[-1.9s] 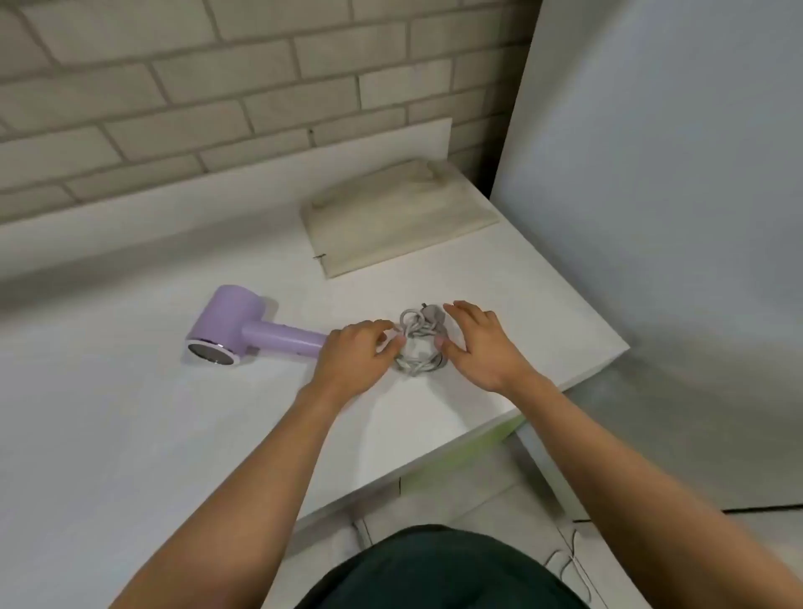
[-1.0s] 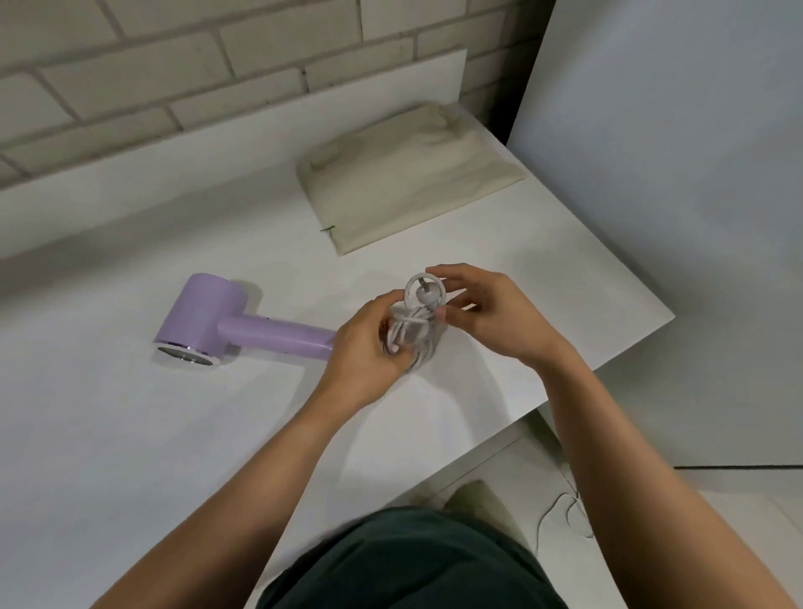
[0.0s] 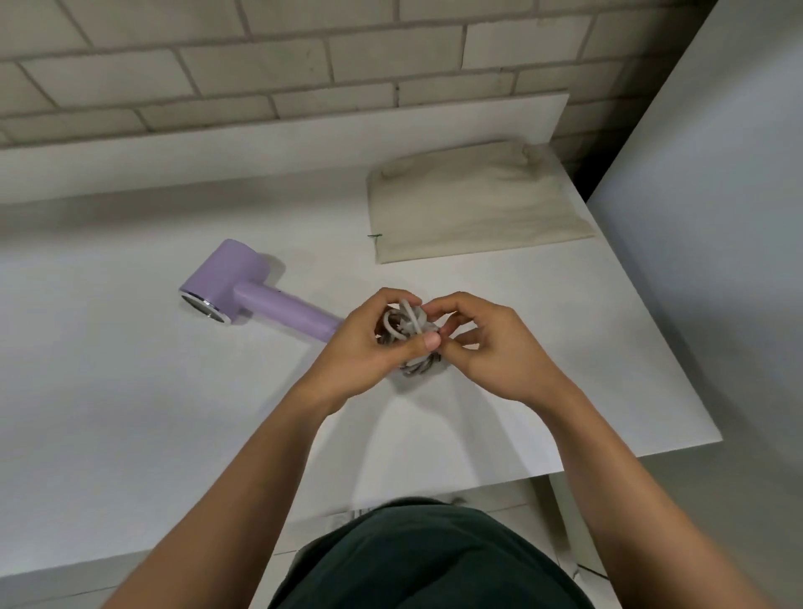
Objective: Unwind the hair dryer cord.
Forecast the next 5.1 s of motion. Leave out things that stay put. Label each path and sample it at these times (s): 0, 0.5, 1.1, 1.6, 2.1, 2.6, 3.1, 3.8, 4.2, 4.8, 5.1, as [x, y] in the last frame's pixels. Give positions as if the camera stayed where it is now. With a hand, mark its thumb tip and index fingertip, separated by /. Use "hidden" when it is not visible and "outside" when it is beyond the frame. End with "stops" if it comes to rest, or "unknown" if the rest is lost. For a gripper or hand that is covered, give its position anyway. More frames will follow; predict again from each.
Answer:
grey power cord with plug: [412, 339] [394, 353] [393, 352] [388, 345] [400, 339] [411, 332] [399, 334] [403, 334] [403, 335] [416, 334] [419, 335]
left hand: [439, 335]/[421, 302] [396, 338]/[381, 312] [386, 313]/[377, 292] [393, 313]/[379, 286] [414, 307]/[402, 279] [415, 380]/[406, 275] [391, 334]/[402, 316] [389, 312]/[383, 305] [356, 310]/[361, 311] [381, 296]/[397, 303] [391, 316]/[404, 319]
right hand: [434, 337]/[421, 312] [415, 331]/[425, 308] [425, 325]/[451, 304] [404, 323]/[418, 304] [406, 345]/[428, 323] [416, 316]/[427, 302] [419, 310]/[426, 331] [430, 344]/[420, 334] [438, 332]/[422, 320] [455, 330]/[443, 322] [461, 320]/[452, 317]

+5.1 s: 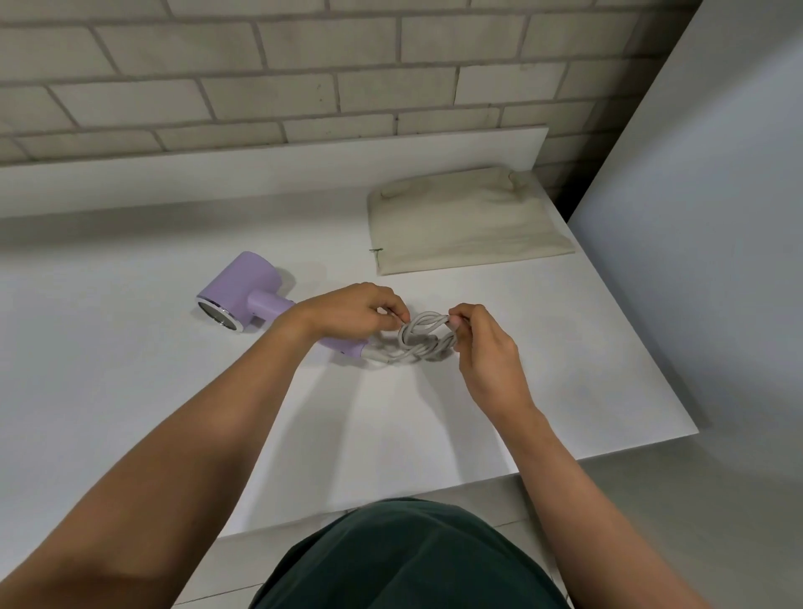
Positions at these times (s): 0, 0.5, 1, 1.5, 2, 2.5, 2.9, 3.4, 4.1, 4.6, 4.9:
left hand: [396, 320]/[407, 323] [408, 333]/[394, 351] [407, 334]/[395, 347] [398, 337]/[404, 334] [413, 350]/[414, 338] [426, 383]/[431, 354] [429, 372]/[438, 338] [419, 363]/[419, 330] [396, 344]/[403, 327] stops
right hand: [461, 322]/[452, 320] [450, 350]/[424, 330] [445, 341]/[448, 337] [486, 301]/[489, 308] [479, 289]/[467, 285] [489, 284]/[475, 284] [499, 297]/[480, 292] [469, 316]/[466, 321] [457, 350]/[465, 360] [446, 296]/[438, 271] [422, 313]/[416, 318]

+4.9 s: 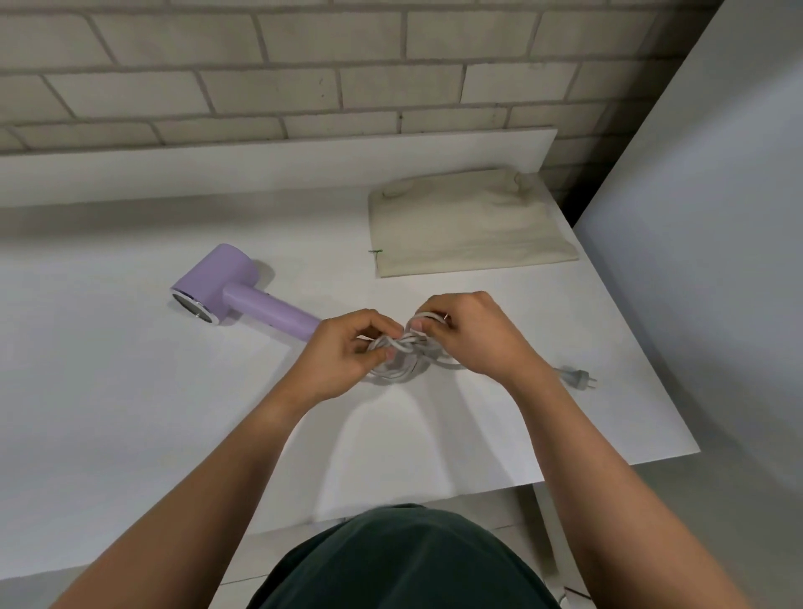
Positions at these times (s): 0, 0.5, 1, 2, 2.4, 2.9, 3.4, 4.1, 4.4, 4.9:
grey power cord with plug: [404, 352] [407, 347] [413, 350] [408, 357] [405, 334] [414, 353] [412, 354] [410, 363] [415, 363] [408, 377]
left hand: [391, 353]/[398, 335] [399, 357]/[410, 319] [403, 341]/[415, 312] [397, 350]/[410, 326] [407, 339]/[409, 304] [409, 347]/[413, 329] [386, 350]/[404, 334] [389, 337]/[404, 347] [403, 330]/[413, 343] [398, 343]/[417, 343]
right hand: [419, 320]/[413, 325] [455, 275]/[450, 275] [454, 302]/[418, 264] [446, 313]/[413, 274] [428, 300]/[430, 304] [428, 334]/[422, 329] [431, 314]/[429, 316] [447, 299]/[438, 308] [511, 275]/[501, 276] [488, 301]/[470, 313]

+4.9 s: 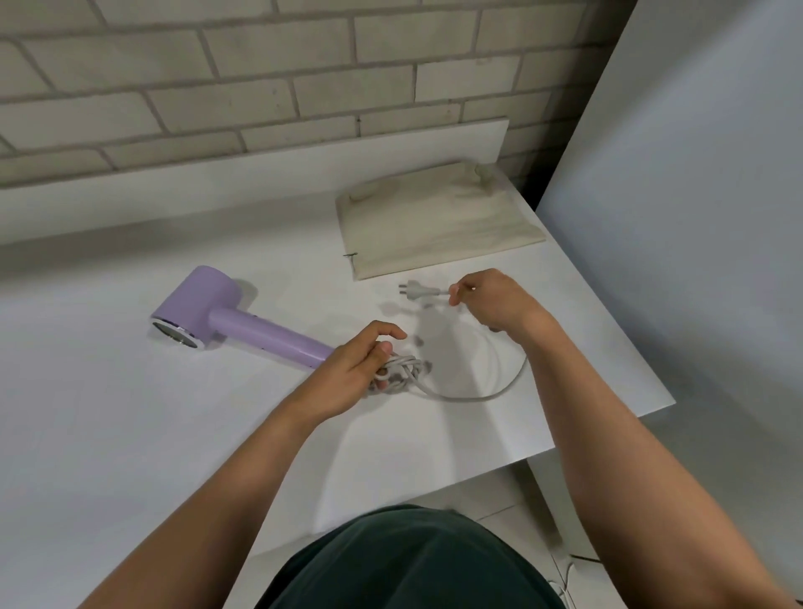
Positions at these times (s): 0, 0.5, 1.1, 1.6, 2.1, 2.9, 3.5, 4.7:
grey power cord with plug: [400, 373] [404, 365] [393, 361] [383, 369] [390, 356] [391, 336] [389, 351] [397, 344]
left hand: [386, 340]/[405, 338] [392, 335]/[410, 322] [391, 322]/[404, 322] [373, 342]/[400, 343] [357, 295]/[364, 295] [340, 287]/[363, 273] [351, 291]/[351, 300] [397, 309]/[406, 308]
right hand: [467, 290]/[451, 303] [432, 345]/[427, 336] [405, 365]/[407, 346] [389, 374]/[409, 366] [405, 367]/[417, 359] [406, 337]/[418, 336] [411, 347]/[419, 346] [418, 328]/[413, 329]

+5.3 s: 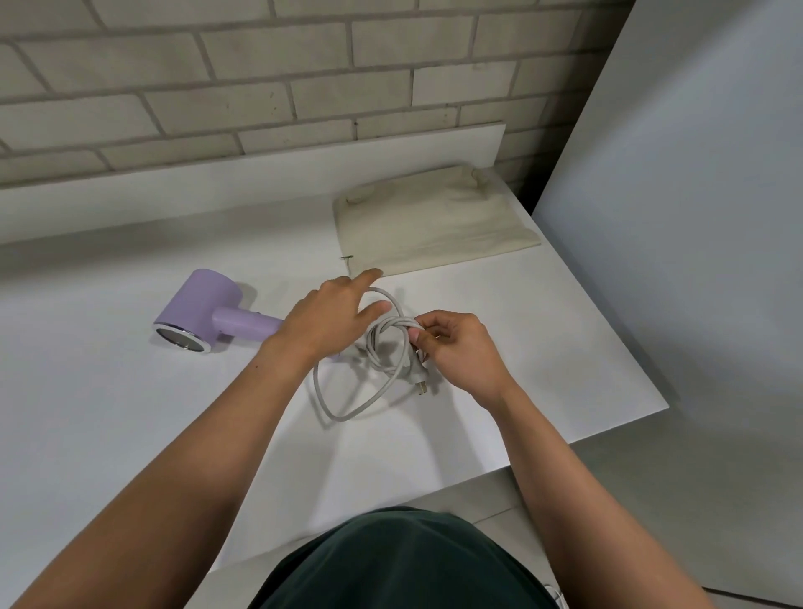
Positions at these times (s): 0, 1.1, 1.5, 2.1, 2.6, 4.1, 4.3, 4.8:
grey power cord with plug: [388, 348] [396, 360] [397, 346] [388, 371] [386, 387] [382, 357] [372, 360] [383, 358]
left hand: [385, 302]/[382, 270] [393, 308]/[400, 313] [301, 298]/[296, 335] [367, 263]/[358, 267] [423, 256]/[420, 272] [393, 318]/[392, 304] [365, 328]/[380, 327] [349, 288]/[353, 292]
right hand: [413, 331]/[409, 336] [422, 345]/[415, 336] [439, 337]/[426, 327] [420, 365]/[408, 347] [408, 377]/[416, 359] [404, 346]/[403, 304] [399, 348]/[393, 303] [399, 344]/[411, 349]

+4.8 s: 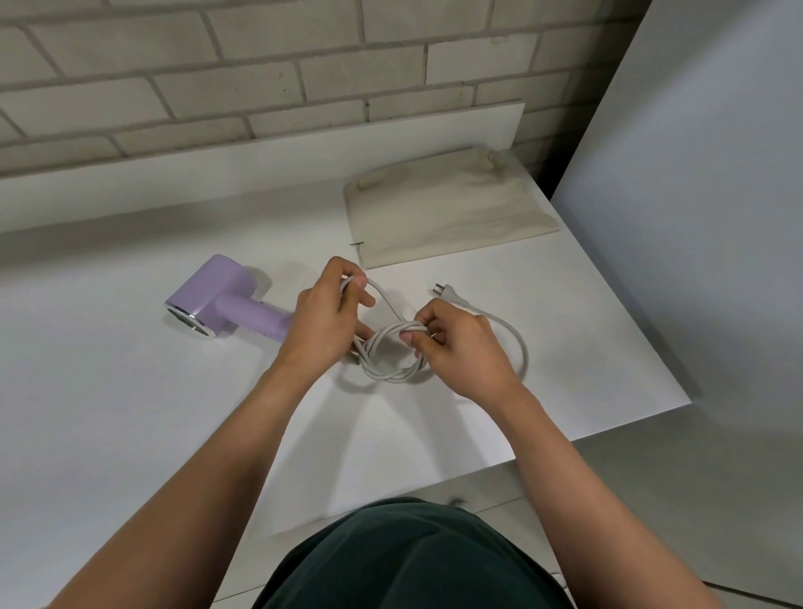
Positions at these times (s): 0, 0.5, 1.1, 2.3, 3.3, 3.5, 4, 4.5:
grey power cord with plug: [390, 348] [399, 339] [395, 346] [399, 332] [395, 316] [396, 331] [398, 341] [398, 328]
left hand: [357, 276]/[361, 280] [390, 274]/[383, 272] [406, 302]/[403, 288] [405, 301]/[418, 274] [376, 248]/[367, 256] [370, 249]/[371, 248] [423, 299]/[434, 297] [331, 214]/[328, 253]
right hand: [408, 333]/[420, 338] [411, 321]/[415, 316] [409, 327]/[411, 339] [412, 316]/[406, 319] [413, 301]/[409, 311] [414, 319]/[403, 323] [415, 321]/[405, 319] [428, 310]/[420, 314]

